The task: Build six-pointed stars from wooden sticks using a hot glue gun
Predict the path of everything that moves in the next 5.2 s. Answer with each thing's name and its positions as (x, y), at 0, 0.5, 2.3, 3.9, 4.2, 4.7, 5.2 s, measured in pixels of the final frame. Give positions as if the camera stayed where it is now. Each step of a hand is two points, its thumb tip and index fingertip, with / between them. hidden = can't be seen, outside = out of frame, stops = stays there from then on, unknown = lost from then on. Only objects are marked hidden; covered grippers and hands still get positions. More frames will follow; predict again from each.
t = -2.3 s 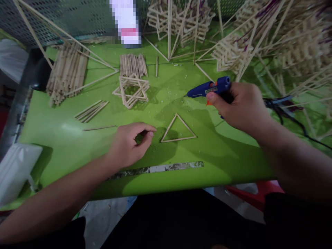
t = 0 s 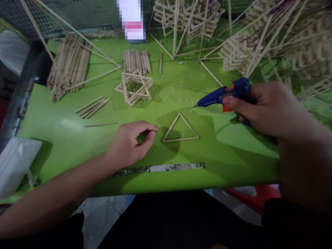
blue hot glue gun: (221, 92) (229, 92) (231, 92) hidden (202, 98) (217, 88) (214, 88)

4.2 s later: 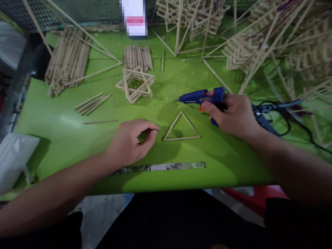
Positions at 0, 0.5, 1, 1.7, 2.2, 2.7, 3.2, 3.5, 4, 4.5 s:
blue hot glue gun: (204, 97) (220, 87) (217, 87) (219, 92) (226, 85) (226, 86) (229, 87) (228, 86) (223, 88) (223, 88)
right hand: (202, 103)/(205, 108) (215, 97)/(223, 107) (214, 95)/(220, 105) (205, 104)/(221, 110) (212, 93)/(222, 103) (213, 97)/(225, 104) (214, 98)/(229, 106) (218, 95)/(231, 107) (214, 98)/(230, 109) (213, 100)/(231, 111)

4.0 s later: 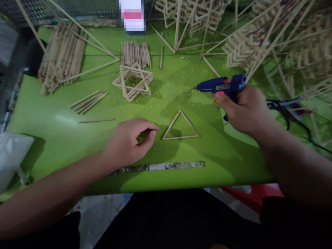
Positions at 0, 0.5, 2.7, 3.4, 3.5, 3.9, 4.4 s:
blue hot glue gun: (223, 86) (223, 87) hidden (214, 93) (213, 94) (217, 91) (214, 82)

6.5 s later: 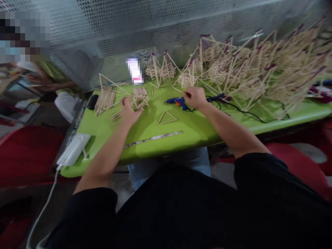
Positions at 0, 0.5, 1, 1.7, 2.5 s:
right hand: (183, 93)/(185, 98) (182, 94)/(186, 99) (181, 95)/(185, 99) (194, 82)/(192, 86) (174, 112)/(174, 114)

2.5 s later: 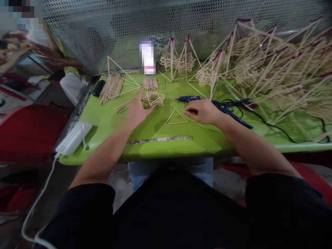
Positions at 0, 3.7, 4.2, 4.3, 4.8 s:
left hand: (153, 109)/(145, 90) (139, 96)/(136, 105) (139, 97)/(137, 104) (140, 98)/(139, 105) (143, 102)/(144, 105)

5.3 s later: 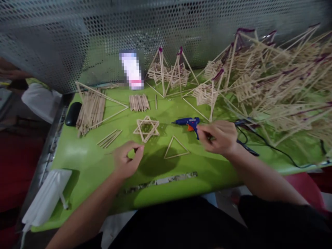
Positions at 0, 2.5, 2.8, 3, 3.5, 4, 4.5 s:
six-pointed wooden stick star: (147, 129) (157, 134) (164, 141) (167, 146) (168, 147) (167, 141) (166, 143)
left hand: (141, 146)/(144, 151) (157, 159)/(137, 115) unknown
right hand: (200, 128)/(198, 130) (177, 130)/(177, 132) (176, 133)/(173, 136) (171, 140)/(174, 147) (171, 146)/(173, 148) (170, 148)/(174, 144) (169, 152)/(177, 150)

